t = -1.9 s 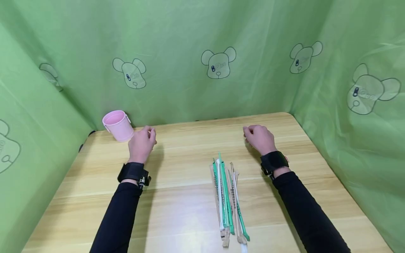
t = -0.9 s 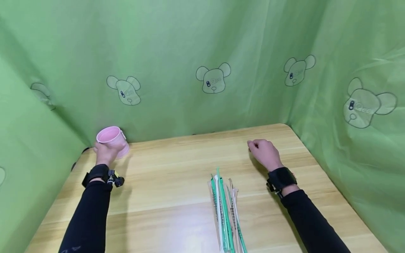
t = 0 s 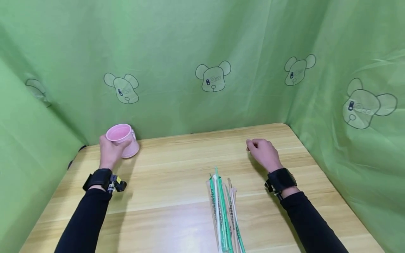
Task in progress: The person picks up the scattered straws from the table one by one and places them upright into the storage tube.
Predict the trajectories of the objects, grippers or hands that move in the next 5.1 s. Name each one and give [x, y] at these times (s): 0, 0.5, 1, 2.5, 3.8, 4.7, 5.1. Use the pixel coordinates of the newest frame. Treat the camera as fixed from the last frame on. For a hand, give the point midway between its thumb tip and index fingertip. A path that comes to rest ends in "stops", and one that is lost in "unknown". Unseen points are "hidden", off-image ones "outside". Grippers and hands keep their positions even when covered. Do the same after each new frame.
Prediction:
small pink bucket: [123, 141] [174, 141] [199, 147] [214, 151] stops
white wrapped straw: [218, 214] [218, 214] [218, 214] [218, 214] [198, 208] [201, 164] [197, 136]
left hand: [124, 137] [174, 138] [199, 144] [208, 151] [207, 189] [204, 145] [194, 128]
right hand: [249, 145] [241, 145] [231, 151] [228, 157] stops

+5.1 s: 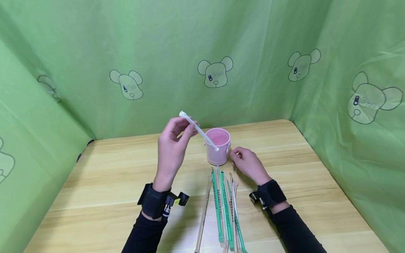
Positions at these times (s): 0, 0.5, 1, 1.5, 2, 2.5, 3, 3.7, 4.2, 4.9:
white wrapped straw: [199, 131] [205, 133] [206, 138] [207, 143] stops
brown paper-wrapped straw: [234, 212] [234, 212] [234, 212] [234, 212] [234, 212] [233, 212] [236, 208] [238, 173] [234, 113] [223, 136]
left hand: [195, 124] [203, 128] [207, 136] [209, 142] [207, 154] [208, 164] [208, 164] [207, 163] [209, 166] [211, 171]
right hand: [232, 155] [231, 156] [231, 157] [234, 162] [233, 170] [228, 175] [233, 166] [245, 134] [247, 82] [228, 118]

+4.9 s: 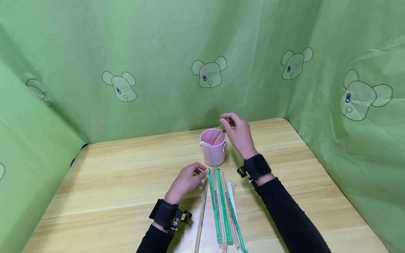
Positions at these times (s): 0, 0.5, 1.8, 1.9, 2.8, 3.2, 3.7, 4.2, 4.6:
brown paper-wrapped straw: [219, 136] [218, 122] stops
brown paper-wrapped straw: [202, 214] [201, 215] [191, 196] [192, 195] [191, 163] [187, 146] [186, 138] [195, 141] [201, 141]
left hand: [208, 171] [209, 178] [191, 163] [190, 160] [174, 141] [170, 136] [168, 135] [186, 136] [195, 139]
right hand: [223, 118] [243, 120] [230, 141] [230, 142] [227, 144] [230, 144] [230, 147] [226, 151] [224, 157]

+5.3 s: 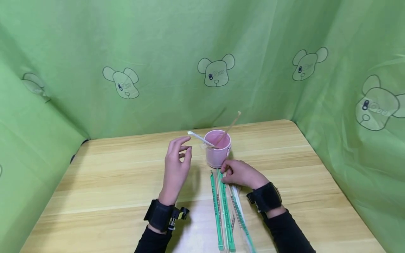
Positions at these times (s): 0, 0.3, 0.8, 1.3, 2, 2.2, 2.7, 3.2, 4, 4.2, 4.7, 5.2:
brown paper-wrapped straw: [237, 209] [243, 204] [237, 186] [236, 156] [250, 136] [248, 136] [234, 141] [226, 146] stops
green wrapped straw: [216, 210] [216, 210] [216, 210] [216, 210] [216, 210] [216, 210] [216, 210] [217, 211] [203, 197] [202, 198] [196, 190] [195, 159]
left hand: [192, 144] [193, 146] [196, 151] [204, 162] [208, 173] [210, 175] [213, 175] [216, 180] [213, 180] [214, 182] [210, 170] [201, 152]
right hand: [224, 176] [226, 169] [233, 154] [248, 134] [276, 123] [273, 125] [241, 136] [230, 143] [234, 137] stops

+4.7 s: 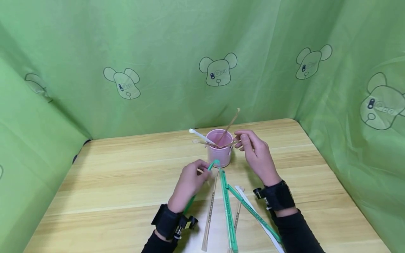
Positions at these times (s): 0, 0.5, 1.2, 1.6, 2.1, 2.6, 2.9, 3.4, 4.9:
green wrapped straw: [199, 190] [197, 159] [196, 148] [209, 147] [213, 147] [211, 147] [216, 149] stops
green wrapped straw: [253, 213] [253, 213] [253, 213] [253, 213] [253, 213] [255, 213] [254, 213] [254, 193] [238, 146]
left hand: [212, 170] [203, 151] [194, 149] [208, 150] [212, 147] [209, 147] [209, 148] [208, 150] [213, 177]
right hand: [240, 135] [240, 135] [242, 134] [245, 139] [238, 162] [233, 184] [233, 187] [231, 172] [252, 132]

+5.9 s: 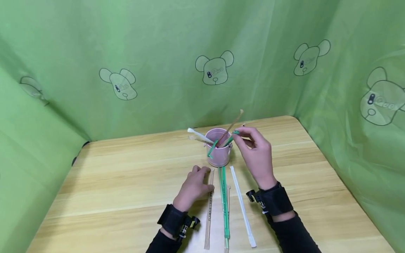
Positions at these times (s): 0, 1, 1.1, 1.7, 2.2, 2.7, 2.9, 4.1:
brown paper-wrapped straw: [209, 209] [196, 178] [194, 176] [188, 147] [184, 142] [198, 145] [200, 146] [204, 146]
white wrapped straw: [243, 207] [243, 207] [243, 207] [243, 207] [243, 207] [243, 207] [243, 207] [247, 187]
left hand: [213, 179] [202, 171] [200, 167] [186, 144] [178, 144] [197, 146] [201, 147] [196, 150]
right hand: [236, 134] [231, 139] [231, 139] [236, 138] [236, 139] [233, 142] [233, 146] [232, 170]

